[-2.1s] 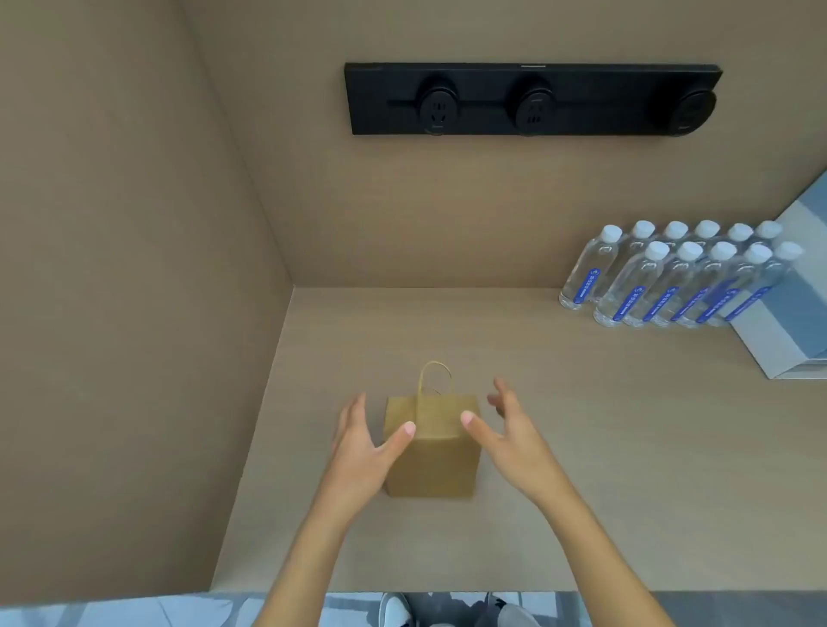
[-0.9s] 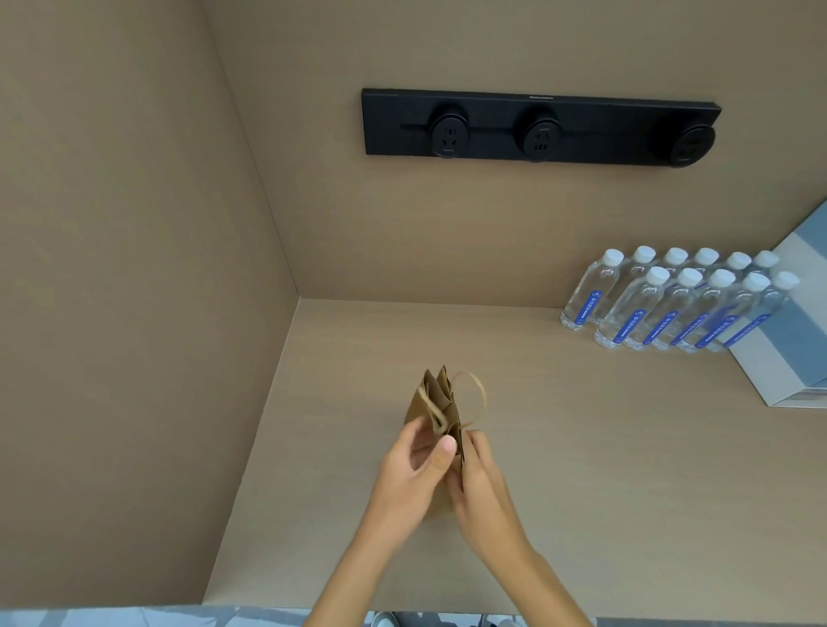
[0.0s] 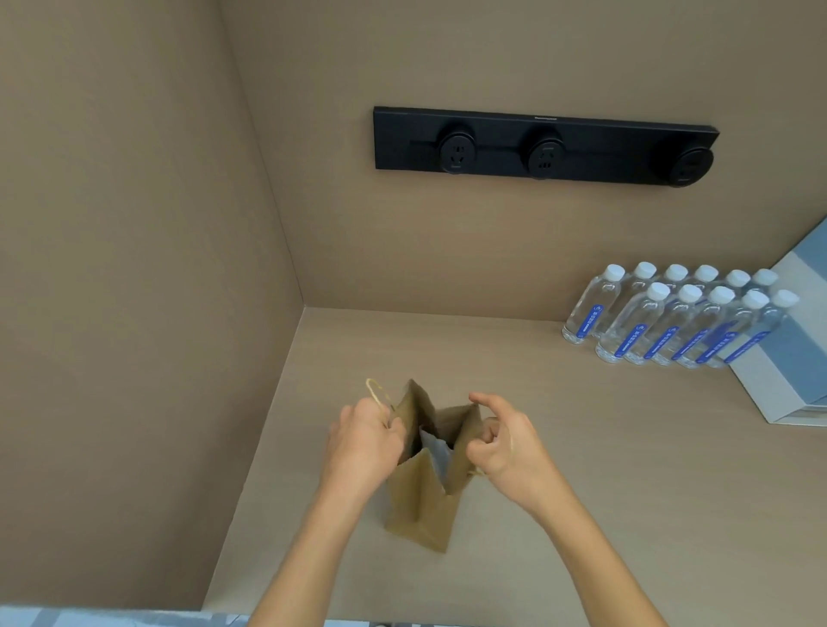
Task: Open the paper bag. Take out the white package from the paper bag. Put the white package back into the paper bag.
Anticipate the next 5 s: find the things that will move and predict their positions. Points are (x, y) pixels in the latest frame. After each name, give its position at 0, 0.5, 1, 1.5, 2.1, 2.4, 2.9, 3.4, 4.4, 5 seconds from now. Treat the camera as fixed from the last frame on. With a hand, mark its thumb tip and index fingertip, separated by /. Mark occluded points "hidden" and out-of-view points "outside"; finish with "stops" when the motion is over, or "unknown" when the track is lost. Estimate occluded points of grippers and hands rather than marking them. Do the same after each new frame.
brown paper bag: (430, 468) (433, 482) (431, 499) (432, 513) (438, 512) (440, 509) (443, 511) (422, 532) stops
white package: (437, 455) (437, 455) (437, 455) (437, 455) (437, 455) (406, 539) (406, 538) (405, 489) (464, 487) (475, 445)
left hand: (395, 418)/(378, 442) (411, 419)/(381, 438) (391, 470)/(411, 470) (411, 487)/(390, 521) (375, 532)/(400, 458) (381, 531)/(402, 455) (372, 519)/(405, 458) (348, 448)/(369, 461) (405, 425)/(434, 417) (441, 419)/(445, 419)
right hand: (481, 445)/(469, 394) (508, 494)/(454, 440) (468, 469)/(486, 496) (492, 504)/(483, 500) (486, 499)/(465, 496) (435, 532)/(447, 528) (426, 506)/(417, 496) (485, 448)/(485, 456) (522, 417)/(487, 423) (490, 410)/(472, 385)

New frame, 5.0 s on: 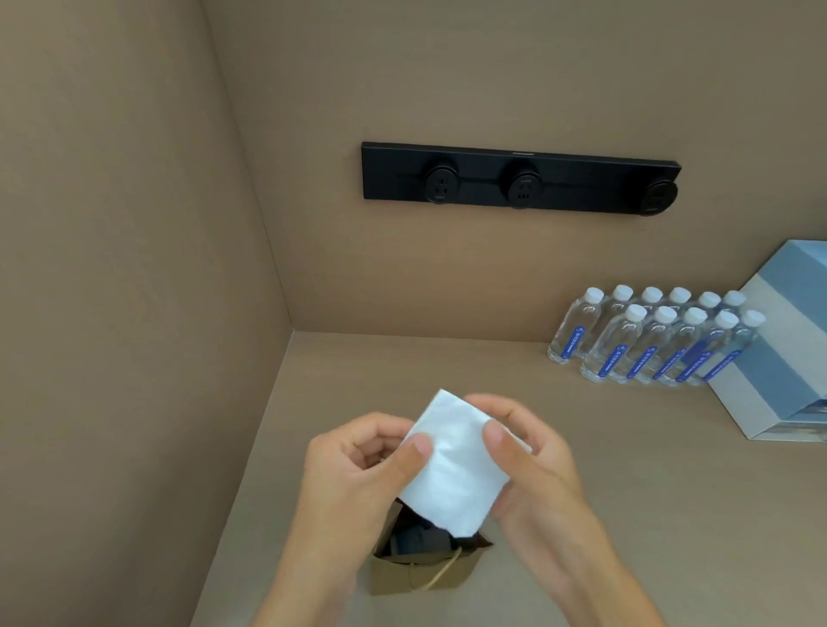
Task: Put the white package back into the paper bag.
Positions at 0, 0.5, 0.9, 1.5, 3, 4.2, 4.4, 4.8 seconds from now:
brown paper bag: (424, 553) (420, 529) (411, 518) (424, 526) (425, 521) (436, 519) (438, 518) (415, 494)
white package: (456, 463) (472, 486) (408, 503) (389, 536) hidden hidden hidden hidden
left hand: (428, 441)/(433, 441) (390, 514)/(407, 503) (372, 522)/(382, 507) (374, 565)/(378, 471) (385, 567)/(380, 473) (392, 562)/(387, 470) (393, 560)/(392, 466) (385, 542)/(386, 455)
right hand: (475, 431)/(458, 408) (482, 493)/(499, 500) (436, 522)/(423, 511) (388, 533)/(381, 538) (416, 539)/(419, 540) (433, 533)/(427, 529) (432, 542)/(418, 530) (414, 510)/(406, 507)

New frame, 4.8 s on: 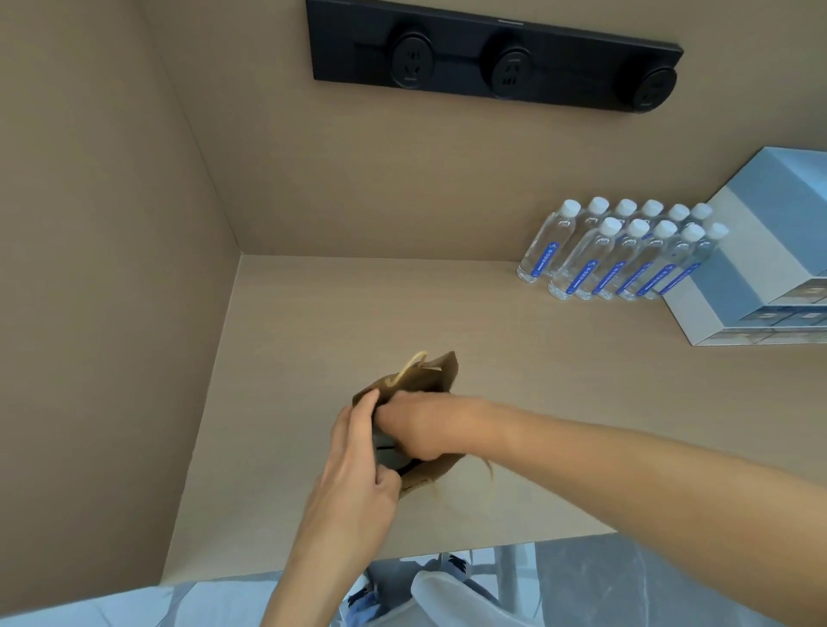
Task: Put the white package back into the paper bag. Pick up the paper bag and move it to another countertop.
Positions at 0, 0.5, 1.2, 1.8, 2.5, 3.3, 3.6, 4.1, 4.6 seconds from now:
brown paper bag: (413, 424) (430, 445) (425, 465) (514, 466) outside outside outside outside outside
left hand: (382, 471)/(381, 386) (367, 409)/(372, 382) (401, 456)/(406, 435) (476, 446)/(489, 469) outside outside outside outside outside
right hand: (408, 438)/(399, 435) (507, 404)/(488, 400) (452, 456)/(453, 430) (549, 453)/(551, 461) outside outside outside outside outside

